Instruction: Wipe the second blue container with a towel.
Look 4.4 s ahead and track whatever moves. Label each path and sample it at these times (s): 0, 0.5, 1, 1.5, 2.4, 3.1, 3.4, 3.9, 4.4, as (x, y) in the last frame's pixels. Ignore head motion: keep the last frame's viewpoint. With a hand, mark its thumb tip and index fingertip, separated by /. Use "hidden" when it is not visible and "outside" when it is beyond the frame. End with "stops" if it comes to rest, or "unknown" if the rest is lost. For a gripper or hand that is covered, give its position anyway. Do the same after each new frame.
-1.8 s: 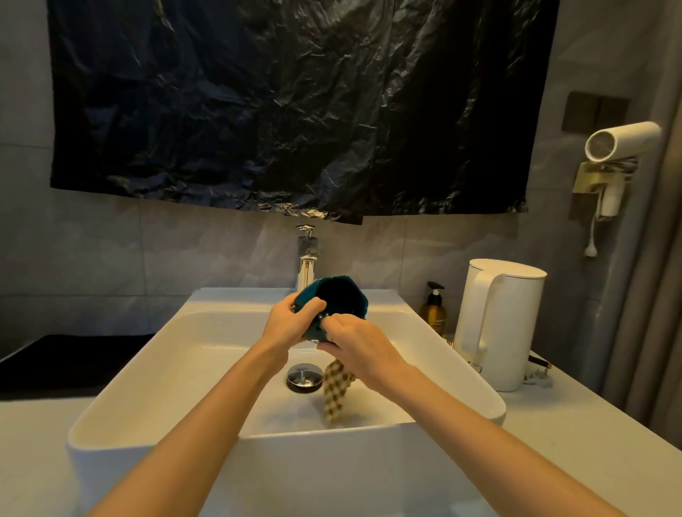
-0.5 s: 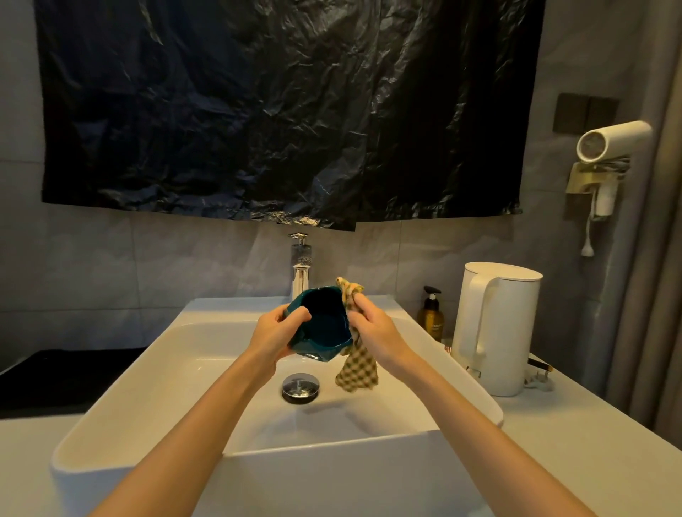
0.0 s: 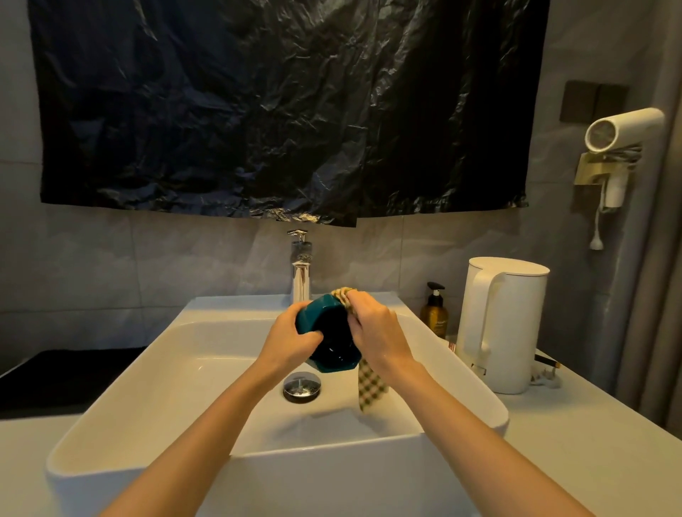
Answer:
teal faceted ceramic container: (329, 334) (310, 337) (308, 340) (311, 350) (313, 329) (328, 330) (313, 340) (310, 346) (312, 336)
yellow checkered towel: (368, 362) (331, 305) (321, 308) (313, 310) (329, 296) (347, 299) (325, 307) stops
left hand: (323, 331)/(321, 306) (309, 323)/(305, 302) (301, 323)/(296, 304) (302, 325)/(298, 308) (302, 323)/(302, 297) (338, 334)/(325, 297) (311, 326)/(306, 310) (312, 326)/(306, 311) (304, 329)/(301, 310)
right hand: (344, 308)/(339, 296) (318, 326)/(310, 299) (320, 329)/(308, 306) (318, 330)/(300, 311) (328, 316)/(322, 290) (344, 327)/(346, 306) (323, 331)/(318, 313) (321, 336)/(311, 312) (323, 334)/(321, 305)

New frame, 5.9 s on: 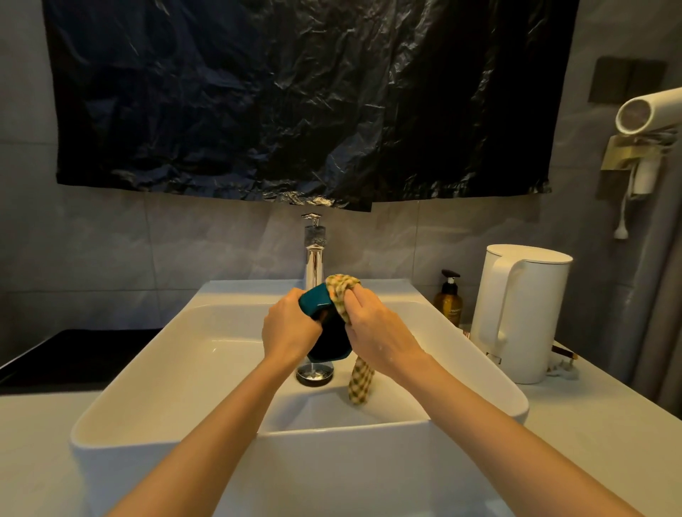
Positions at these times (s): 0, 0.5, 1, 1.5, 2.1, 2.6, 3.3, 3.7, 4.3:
teal faceted ceramic container: (327, 322) (327, 339) (327, 330) (325, 319) (339, 342) (325, 324) (325, 321) (323, 313) (335, 315)
yellow checkered towel: (342, 296) (328, 300) (337, 295) (352, 301) (342, 304) (337, 302) (340, 303) (354, 349) (367, 363)
left hand: (314, 314)/(310, 298) (321, 318)/(318, 307) (320, 316)/(314, 304) (314, 312)/(309, 299) (336, 329)/(331, 310) (319, 310)/(312, 296) (322, 309)/(309, 292) (316, 306)/(305, 290) (332, 309)/(321, 293)
right hand: (345, 314)/(336, 292) (337, 328)/(327, 305) (339, 318)/(333, 297) (337, 315)/(339, 294) (342, 314)/(344, 302) (338, 316)/(325, 279) (335, 312)/(332, 276) (339, 308)/(340, 272) (346, 302)/(349, 274)

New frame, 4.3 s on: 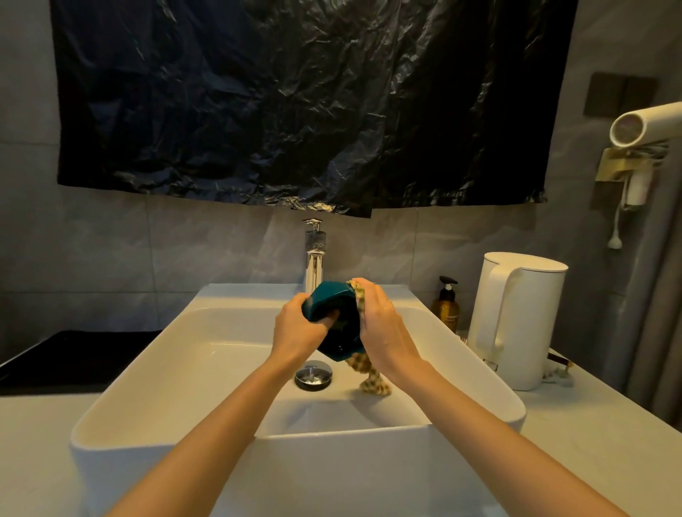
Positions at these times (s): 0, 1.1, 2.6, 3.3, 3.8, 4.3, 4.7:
teal faceted ceramic container: (335, 320) (329, 316) (324, 319) (321, 326) (322, 329) (321, 315) (318, 302)
yellow checkered towel: (367, 368) (350, 371) (362, 358) (364, 354) (365, 364) stops
left hand: (332, 313)/(321, 297) (325, 303)/(317, 292) (314, 290)/(327, 296) (309, 292)/(321, 300) (312, 293)/(328, 302) (299, 283)/(315, 287) (288, 279)/(305, 278)
right hand: (346, 306)/(350, 279) (347, 311)/(344, 293) (350, 291)/(350, 288) (346, 300)/(339, 283) (354, 298)/(345, 280) (359, 301)/(353, 280) (359, 301)/(351, 284)

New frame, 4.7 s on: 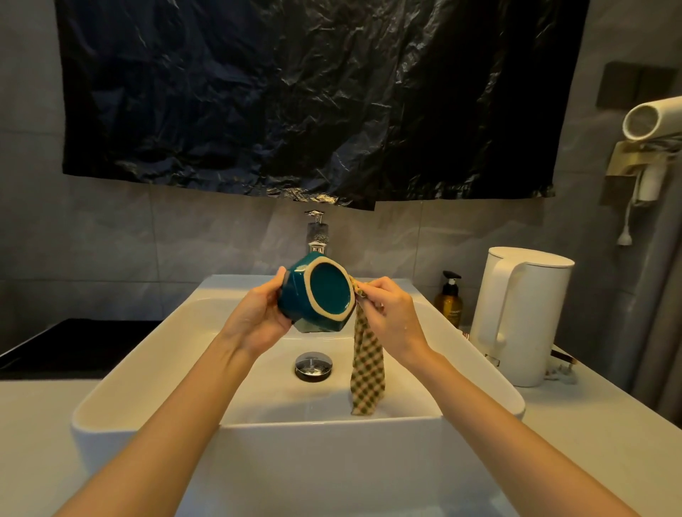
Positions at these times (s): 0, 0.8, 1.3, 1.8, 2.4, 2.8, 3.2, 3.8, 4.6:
teal faceted ceramic container: (318, 293) (302, 282) (298, 285) (301, 297) (313, 304) stops
yellow checkered towel: (368, 355) (353, 349) (341, 352) (339, 361) (348, 361) (351, 362) (355, 360) (356, 359) (353, 364)
left hand: (288, 269)/(305, 269) (270, 267)/(287, 265) (266, 271)/(283, 269) (283, 277)/(302, 280) (293, 280)/(309, 281) (296, 279)/(311, 280) (304, 282)/(319, 284) (299, 276)/(314, 279) (300, 280)/(313, 282)
right hand: (359, 294)/(351, 276) (350, 297)/(343, 280) (338, 302)/(333, 283) (325, 323)/(312, 298) (339, 311)/(327, 290) (339, 309)/(333, 298) (342, 296)/(337, 284) (338, 306)/(334, 299) (339, 315)/(334, 307)

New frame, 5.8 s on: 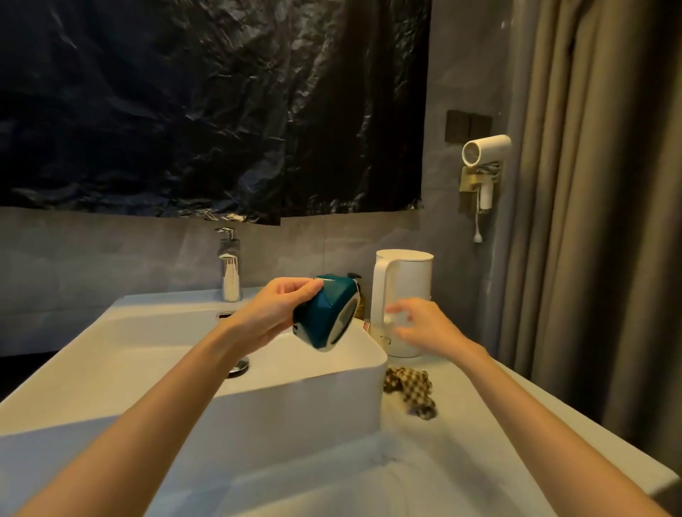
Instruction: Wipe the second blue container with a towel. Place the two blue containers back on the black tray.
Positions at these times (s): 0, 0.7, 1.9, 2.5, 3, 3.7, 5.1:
teal faceted ceramic container: (326, 311) (158, 371) outside outside stops
left hand: (322, 284)/(337, 293) (142, 354)/(171, 360) outside outside outside outside outside
right hand: (392, 327)/(383, 306) (184, 382)/(163, 332) outside outside outside outside outside

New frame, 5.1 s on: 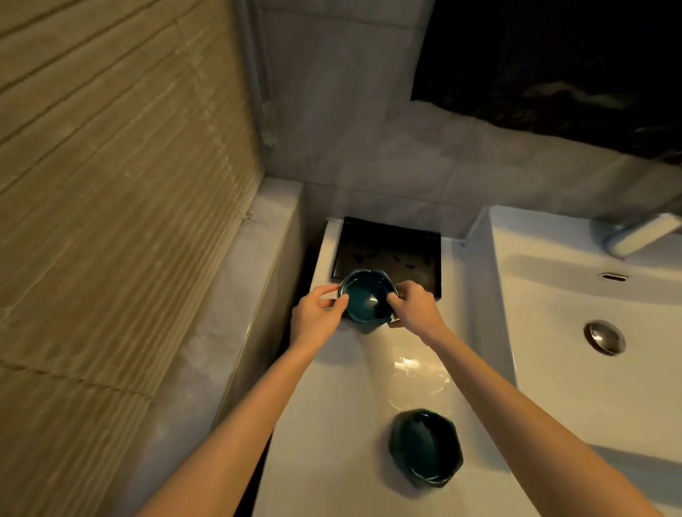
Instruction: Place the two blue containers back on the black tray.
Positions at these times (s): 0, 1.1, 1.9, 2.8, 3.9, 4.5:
teal faceted ceramic container: (425, 448) hidden (425, 443) (418, 314) (415, 252) (416, 241)
teal faceted ceramic container: (368, 297) (367, 238) (369, 237) (369, 237) (372, 231) (372, 231)
left hand: (345, 296)/(339, 285) (351, 236)/(347, 229) (407, 431)/(395, 399) (397, 314)/(393, 301) (371, 250)/(370, 239) (370, 247)/(370, 241)
right hand: (387, 296)/(393, 289) (383, 229)/(390, 231) (445, 423)/(443, 401) (441, 312)/(442, 317) (406, 269)/(412, 262) (413, 254)/(416, 249)

